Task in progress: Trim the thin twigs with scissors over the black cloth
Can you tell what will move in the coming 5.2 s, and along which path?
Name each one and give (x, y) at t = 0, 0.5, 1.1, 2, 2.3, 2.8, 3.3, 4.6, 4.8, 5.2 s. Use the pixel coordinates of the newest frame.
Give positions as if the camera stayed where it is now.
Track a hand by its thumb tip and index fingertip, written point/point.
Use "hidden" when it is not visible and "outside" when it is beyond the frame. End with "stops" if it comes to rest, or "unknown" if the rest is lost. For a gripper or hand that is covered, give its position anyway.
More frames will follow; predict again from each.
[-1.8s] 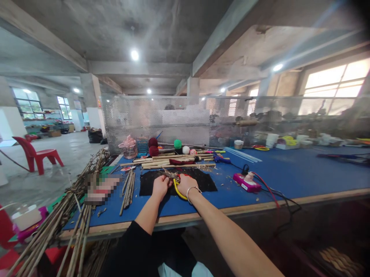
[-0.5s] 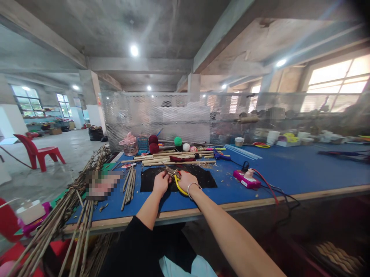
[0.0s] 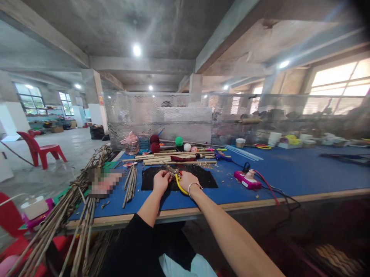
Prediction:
scissors with yellow and red handles: (177, 178) (177, 175) (177, 175) (177, 176) (177, 176) (177, 175) (176, 176) (189, 166) (189, 166) (178, 173)
thin twig: (169, 173) (169, 172) (170, 173) (169, 172) (169, 173) (169, 172) (170, 172) (163, 170) (163, 170) (167, 168)
right hand: (180, 179)/(180, 178) (181, 178)/(181, 175) (179, 178)/(180, 175) (180, 179)/(180, 178) (180, 179)/(180, 178) (178, 178)/(180, 175) (178, 178)/(180, 176) (186, 174)/(187, 175) (186, 170)/(187, 169) (174, 178)/(181, 174)

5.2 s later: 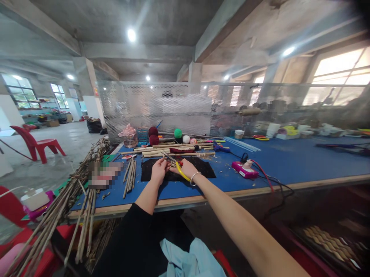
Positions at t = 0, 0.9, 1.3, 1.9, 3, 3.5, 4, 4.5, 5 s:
left hand: (167, 160)/(168, 158) (170, 163)/(172, 165) (172, 162)/(173, 164) (174, 162)/(175, 163) (171, 164)/(172, 162) (170, 165)/(171, 164) (170, 165)/(171, 166) (170, 162)/(172, 163) (168, 163)/(170, 167)

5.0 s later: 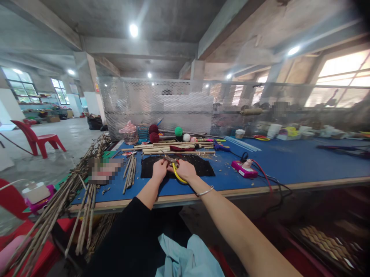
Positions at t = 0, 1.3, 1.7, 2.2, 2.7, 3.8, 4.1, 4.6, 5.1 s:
right hand: (168, 169)/(177, 166) (172, 168)/(179, 165) (171, 170)/(178, 164) (171, 170)/(178, 165) (171, 170)/(177, 164) (179, 167)/(180, 167) stops

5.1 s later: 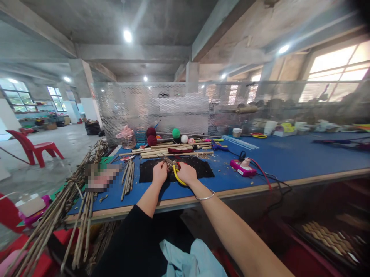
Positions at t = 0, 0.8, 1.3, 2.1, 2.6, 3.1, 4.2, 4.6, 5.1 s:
scissors with yellow and red handles: (175, 167) (174, 167) (175, 167) (174, 166) (177, 165) (174, 168) (174, 169) (174, 168) (185, 153)
right hand: (179, 171)/(179, 169) (177, 171)/(177, 168) (178, 171)/(179, 169) (178, 170)/(179, 169) (177, 169)/(180, 168) (175, 173)/(178, 166) (177, 171)/(179, 167) (176, 170)/(179, 169) (187, 158)/(187, 153)

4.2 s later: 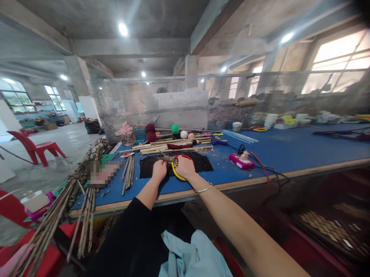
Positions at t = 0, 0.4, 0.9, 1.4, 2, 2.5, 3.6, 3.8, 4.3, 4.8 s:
scissors with yellow and red handles: (173, 164) (173, 163) (184, 148) (191, 142) (197, 145) (197, 146) (195, 147) stops
left hand: (166, 160)/(169, 165) (169, 162)/(171, 165) (162, 159)/(167, 163) (161, 151)/(160, 152) (174, 151)/(171, 151) (181, 158)/(181, 159) (180, 168)/(174, 159) (178, 157)/(173, 156) (169, 150)/(171, 152) (167, 143)/(171, 150)
right hand: (177, 166)/(178, 162) (176, 165)/(178, 164) (186, 153)/(186, 148) (192, 145)/(192, 141) (196, 149)/(195, 145) (196, 151)/(196, 147) (195, 152)/(194, 148) stops

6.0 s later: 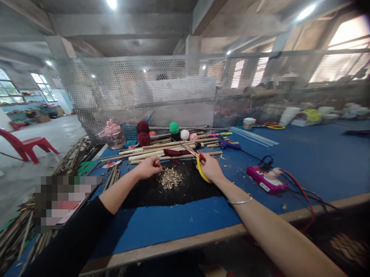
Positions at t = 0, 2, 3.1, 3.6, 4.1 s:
scissors with yellow and red handles: (198, 158) (206, 154) (174, 176) (174, 180) (174, 179)
left hand: (162, 170)/(158, 167) (184, 157)/(186, 156) (159, 172)/(163, 177) (163, 175)/(166, 178) (164, 175)/(169, 177)
right hand: (199, 165)/(198, 159) (204, 159)/(204, 152) (175, 183)/(177, 176) (170, 188)/(175, 179) (167, 188)/(175, 180)

